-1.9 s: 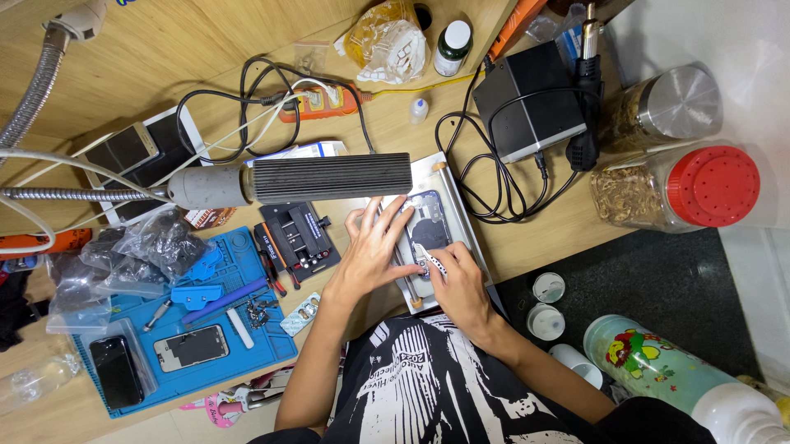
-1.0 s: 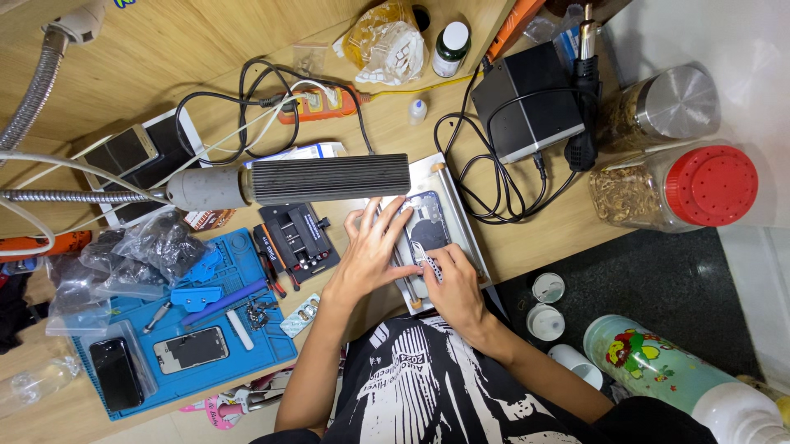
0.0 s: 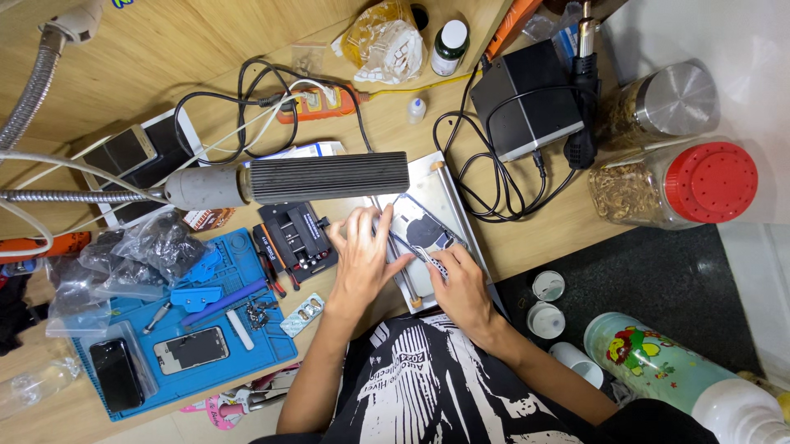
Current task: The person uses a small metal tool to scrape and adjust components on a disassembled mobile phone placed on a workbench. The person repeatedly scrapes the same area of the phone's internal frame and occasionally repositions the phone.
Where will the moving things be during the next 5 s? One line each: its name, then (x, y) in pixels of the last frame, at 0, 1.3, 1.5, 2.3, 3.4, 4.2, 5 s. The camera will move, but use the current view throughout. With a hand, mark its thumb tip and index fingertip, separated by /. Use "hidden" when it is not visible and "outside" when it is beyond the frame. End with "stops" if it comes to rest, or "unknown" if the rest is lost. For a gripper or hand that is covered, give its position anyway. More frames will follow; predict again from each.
left hand: (411, 258)/(390, 206) (403, 252)/(409, 194) (403, 253)/(407, 194) (403, 254)/(408, 204) stops

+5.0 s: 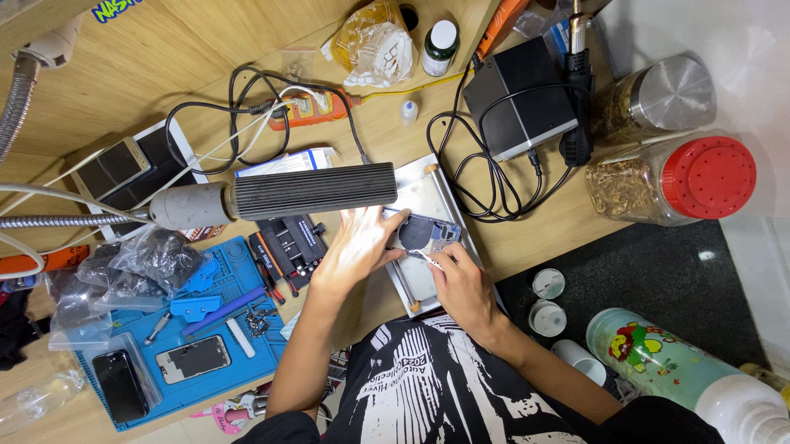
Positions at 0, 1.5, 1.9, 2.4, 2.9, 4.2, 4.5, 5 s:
small metal scraper with patterned handle: (432, 261) (435, 264) (434, 263) (458, 272) (460, 260) (465, 249) (455, 250) (461, 236)
left hand: (401, 258)/(405, 211) (401, 257)/(406, 211) (401, 258)/(406, 211) (403, 258)/(407, 211) (403, 260)/(408, 206) (427, 254)/(385, 262) (402, 270)/(392, 270) (419, 268)/(410, 266)
right hand: (431, 268)/(432, 259) (429, 269)/(433, 257) (429, 269)/(431, 257) (452, 275)/(457, 265) (451, 262)/(454, 250) (456, 248)/(461, 236) (444, 248)/(448, 240) (454, 236)/(457, 224)

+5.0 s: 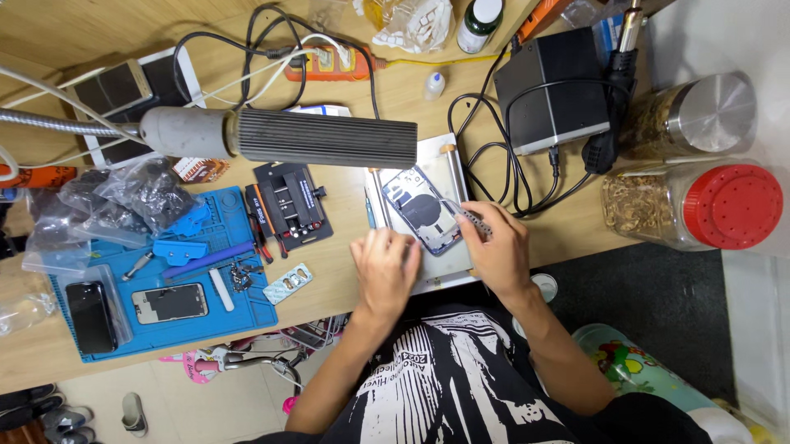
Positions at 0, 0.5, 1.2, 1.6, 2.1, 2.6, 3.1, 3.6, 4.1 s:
small metal scraper with patterned handle: (470, 218) (466, 244) (457, 243) (457, 244) (447, 238) stops
left hand: (422, 245)/(412, 242) (422, 237)/(419, 227) (421, 262)/(430, 243) (419, 272)/(430, 244) (418, 276)/(433, 241) (420, 246)/(422, 222) (419, 203)/(442, 184) (431, 199)/(446, 182) (418, 203)/(448, 185)
right hand: (463, 217)/(468, 205) (455, 243)/(456, 229) (449, 241)/(450, 231) stops

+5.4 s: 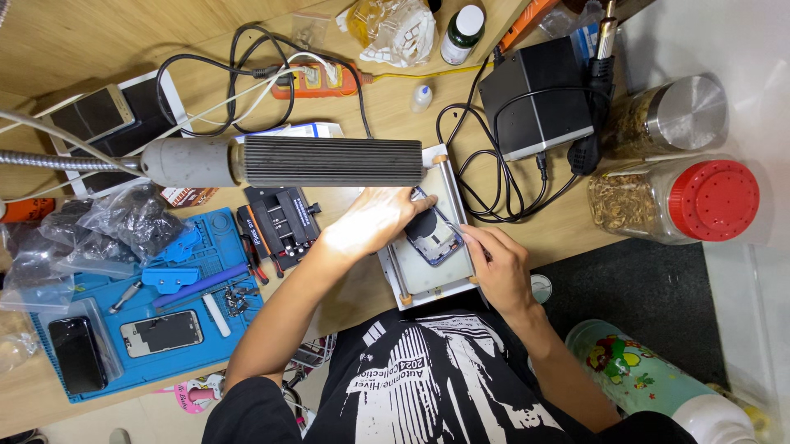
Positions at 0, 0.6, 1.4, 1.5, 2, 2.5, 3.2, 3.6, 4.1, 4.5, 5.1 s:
small metal scraper with patterned handle: (463, 234) (463, 233) (451, 221) stops
left hand: (406, 215)/(435, 194) (410, 243)/(412, 206) (411, 243)/(423, 194) (410, 241)/(425, 190) (409, 242)/(428, 186) (409, 243)/(429, 193) (415, 241)/(438, 192) (410, 241)/(436, 201) (410, 238)/(428, 195) stops
right hand: (468, 237)/(464, 224) (460, 238)/(461, 221) (453, 235)/(456, 222) (454, 237)/(457, 223) (458, 239)/(454, 220) (456, 235)/(452, 216) (466, 227)/(454, 206) (466, 232)/(452, 212) (470, 230)/(456, 210) (469, 230)/(455, 209) (446, 221)/(448, 206)

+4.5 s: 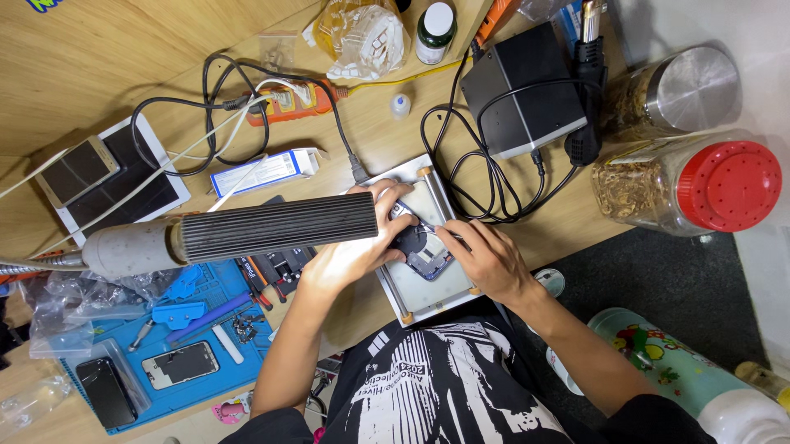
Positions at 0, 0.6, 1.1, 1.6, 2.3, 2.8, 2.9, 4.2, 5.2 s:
small metal scraper with patterned handle: (444, 233) (443, 238) (437, 244) (456, 237) (443, 232) (434, 228) (433, 228) (427, 226) (432, 231)
left hand: (398, 259)/(409, 220) (400, 259)/(408, 221) (398, 261)/(412, 219) (398, 260)/(411, 221) (399, 261)/(409, 219) (399, 261)/(414, 209) (399, 261)/(414, 207) (396, 261)/(411, 196) (394, 250)/(415, 208)
right hand: (458, 245)/(441, 225) (434, 238)/(435, 223) (435, 245)/(429, 230) (454, 247)/(444, 228) (454, 243)/(441, 225) stops

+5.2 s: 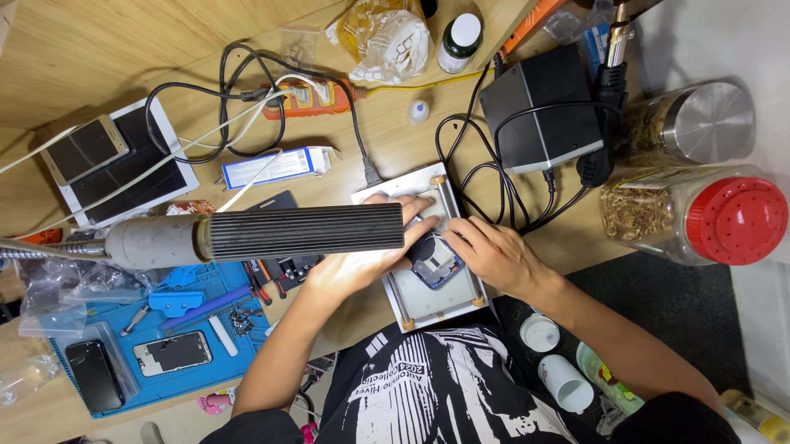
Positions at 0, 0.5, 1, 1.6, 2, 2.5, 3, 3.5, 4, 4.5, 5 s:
left hand: (403, 254)/(429, 215) (407, 262)/(429, 206) (407, 260)/(428, 210) (399, 261)/(426, 207) (399, 259)/(424, 205) (400, 257)/(422, 205) (401, 259)/(421, 206) (401, 257)/(419, 206) (397, 270)/(422, 209) (390, 263)/(418, 201) (388, 264)/(420, 197)
right hand: (460, 246)/(449, 231) (460, 245)/(449, 230) (462, 246)/(449, 231) (457, 241)/(446, 229) (455, 243)/(445, 229) (449, 243)/(441, 231) (455, 244)/(443, 232) (451, 241)/(439, 232) (451, 242)/(439, 233) (440, 243)/(436, 233) (441, 247)/(433, 238)

